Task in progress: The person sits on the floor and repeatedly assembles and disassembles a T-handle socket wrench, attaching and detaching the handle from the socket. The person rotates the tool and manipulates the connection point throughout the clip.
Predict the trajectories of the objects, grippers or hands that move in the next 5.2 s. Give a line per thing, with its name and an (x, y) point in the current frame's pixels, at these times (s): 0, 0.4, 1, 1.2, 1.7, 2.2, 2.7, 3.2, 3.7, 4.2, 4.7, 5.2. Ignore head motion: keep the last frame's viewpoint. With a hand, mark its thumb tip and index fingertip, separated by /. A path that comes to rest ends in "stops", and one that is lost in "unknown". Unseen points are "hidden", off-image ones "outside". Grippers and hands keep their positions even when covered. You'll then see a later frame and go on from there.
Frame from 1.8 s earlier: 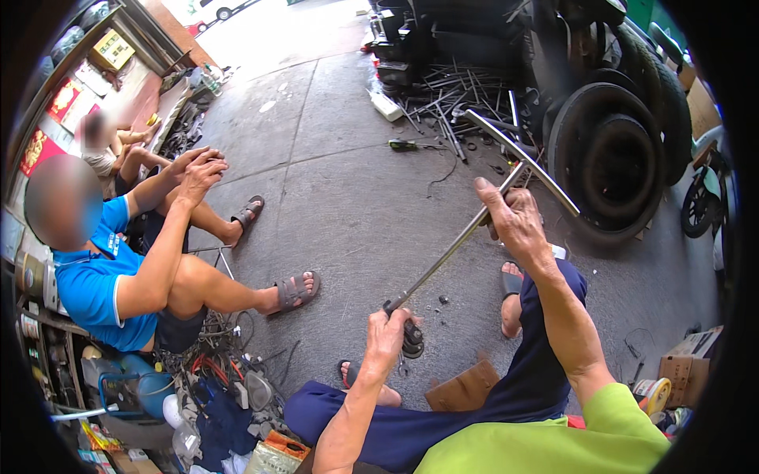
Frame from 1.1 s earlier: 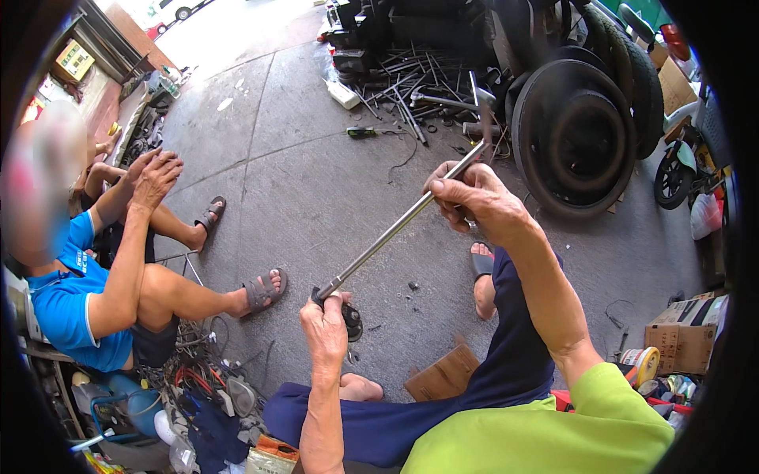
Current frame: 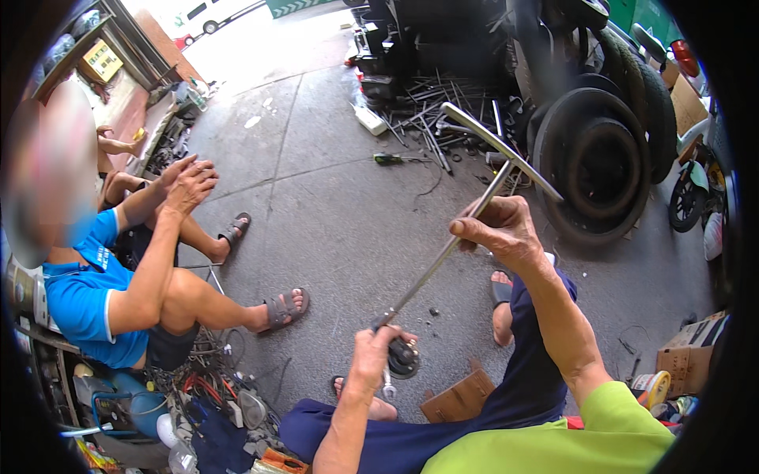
T-handle socket wrench: (460, 235) (462, 238) (460, 240) (452, 249) (457, 245) (468, 240) (443, 304) (416, 344) (414, 327) (399, 331) (400, 298) (384, 299)
round black horn with bracket: (401, 357) (412, 356) (422, 360) (420, 360) (424, 363) (418, 362) (341, 372) (328, 385) (327, 379) (297, 334) (302, 320) (287, 318)
small open-end spanner: (388, 383) (394, 378) (404, 376) (403, 375) (404, 380) (397, 379) hidden hidden hidden hidden hidden hidden
left hand: (395, 327)/(405, 334) (410, 330)/(423, 340) (421, 332)/(431, 342) (420, 331)/(429, 342) (423, 336)/(433, 347) (418, 334)/(430, 346) (346, 349)/(355, 358) (337, 364)/(341, 372) (333, 354)/(337, 367) (305, 328)/(302, 331) (312, 308)/(304, 309) (296, 305)/(292, 313)
right hand: (456, 224)/(457, 224) (468, 219)/(451, 208) (457, 226)/(457, 219) (461, 224)/(450, 213) (452, 232)/(449, 222) (500, 195)/(509, 136) (470, 300)/(468, 250) (462, 334)/(441, 326) (448, 331)/(448, 316) (466, 332)/(456, 321) (462, 282)/(473, 274) (446, 295)/(444, 290)

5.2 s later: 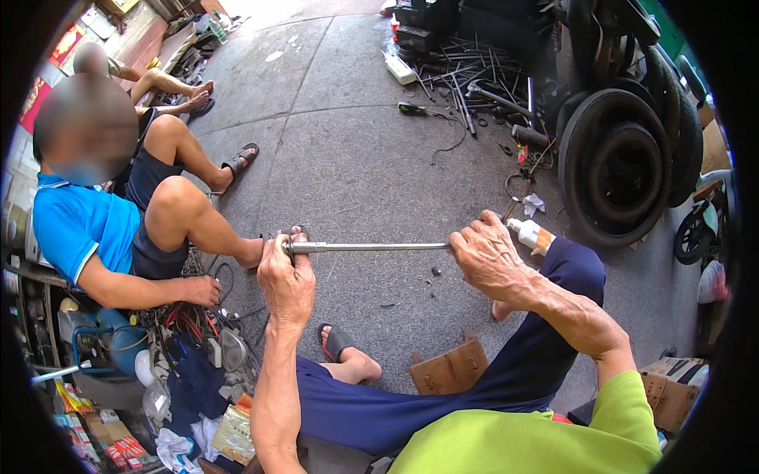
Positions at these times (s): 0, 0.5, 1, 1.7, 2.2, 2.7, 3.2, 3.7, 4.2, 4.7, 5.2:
T-handle socket wrench: (397, 246) (395, 261) (413, 240) (396, 250) (392, 247) (399, 256) (403, 258) (405, 253) (402, 260) (403, 262) (411, 269)
round black horn with bracket: (288, 251) (278, 258) (273, 267) (263, 249) (260, 250) (268, 260) (279, 261) (282, 263) (280, 270) (279, 269) (304, 307)
left hand: (301, 238)/(294, 247) (288, 252)/(294, 254) (264, 234)/(278, 245) (271, 231)/(274, 245) (269, 236)/(273, 242) (294, 248)/(286, 248) (299, 244)/(304, 248) (311, 246)/(308, 271) (303, 247)/(304, 280) (303, 250)/(304, 277) (318, 266)/(319, 292)
right hand: (463, 254)/(462, 248) (445, 276)/(455, 269) (489, 225)/(430, 244) (461, 248)/(434, 251) (468, 246)/(437, 249) (490, 241)/(451, 260) (480, 249)/(450, 265) (471, 245)/(447, 257) (463, 255)/(448, 265) (459, 261)/(445, 272) (446, 264)/(446, 258)

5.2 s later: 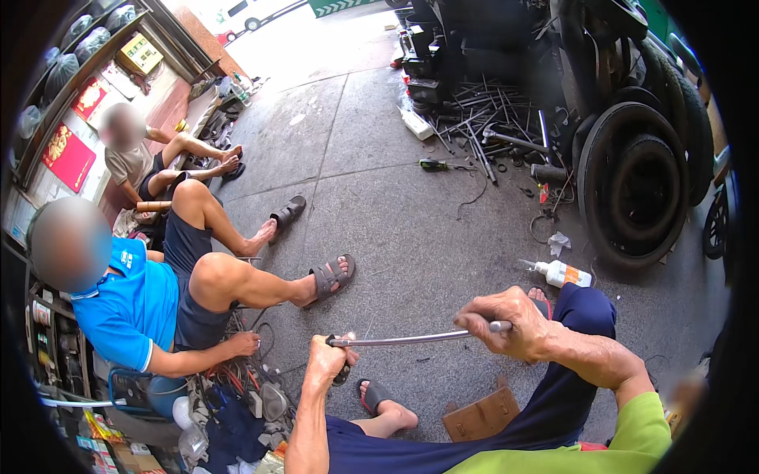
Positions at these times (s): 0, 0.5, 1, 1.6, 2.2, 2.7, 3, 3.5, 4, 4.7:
T-handle socket wrench: (429, 338) (418, 319) (409, 308) (418, 306) (417, 309) (423, 315) (427, 313) (447, 297) (454, 294) (447, 315)
round black horn with bracket: (340, 369) (330, 363) (333, 365) (338, 364) (338, 360) (336, 357) (340, 357) (366, 359) (375, 363) (371, 366)
left hand: (352, 332)/(354, 355) (334, 325)/(337, 346) (338, 332)/(342, 347) (347, 332)/(350, 339) (344, 324)/(350, 342) (341, 319)/(344, 339) (346, 317)/(353, 340) (375, 323)/(379, 339) (388, 326)/(394, 338) (384, 332)/(392, 344)
right hand: (461, 332)/(462, 325) (455, 313)/(488, 291) (482, 288)/(468, 269) (481, 298)/(473, 269) (476, 304)/(475, 275) (483, 275)/(486, 300) (491, 264)/(485, 296) (518, 236)/(498, 271) (530, 247)/(503, 259) (540, 265)/(506, 300)

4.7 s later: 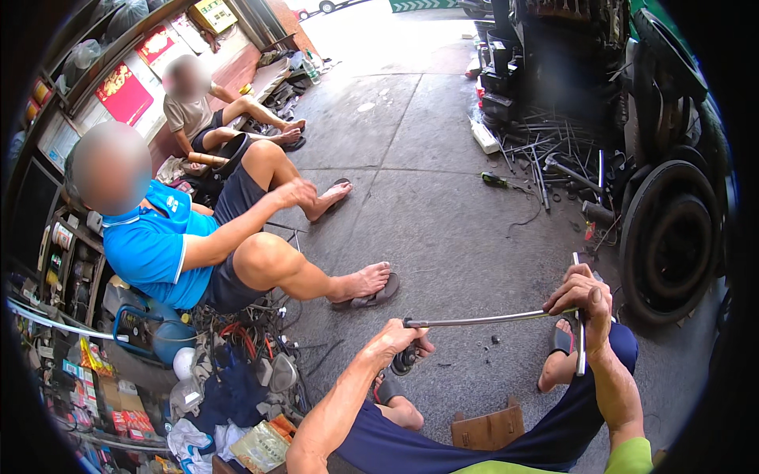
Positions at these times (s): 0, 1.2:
T-handle socket wrench: (504, 318) (484, 338)
round black horn with bracket: (404, 358) (385, 347)
left hand: (425, 327)/(429, 340) (410, 326)/(409, 337)
right hand: (595, 286)/(556, 314) (529, 401)/(514, 347)

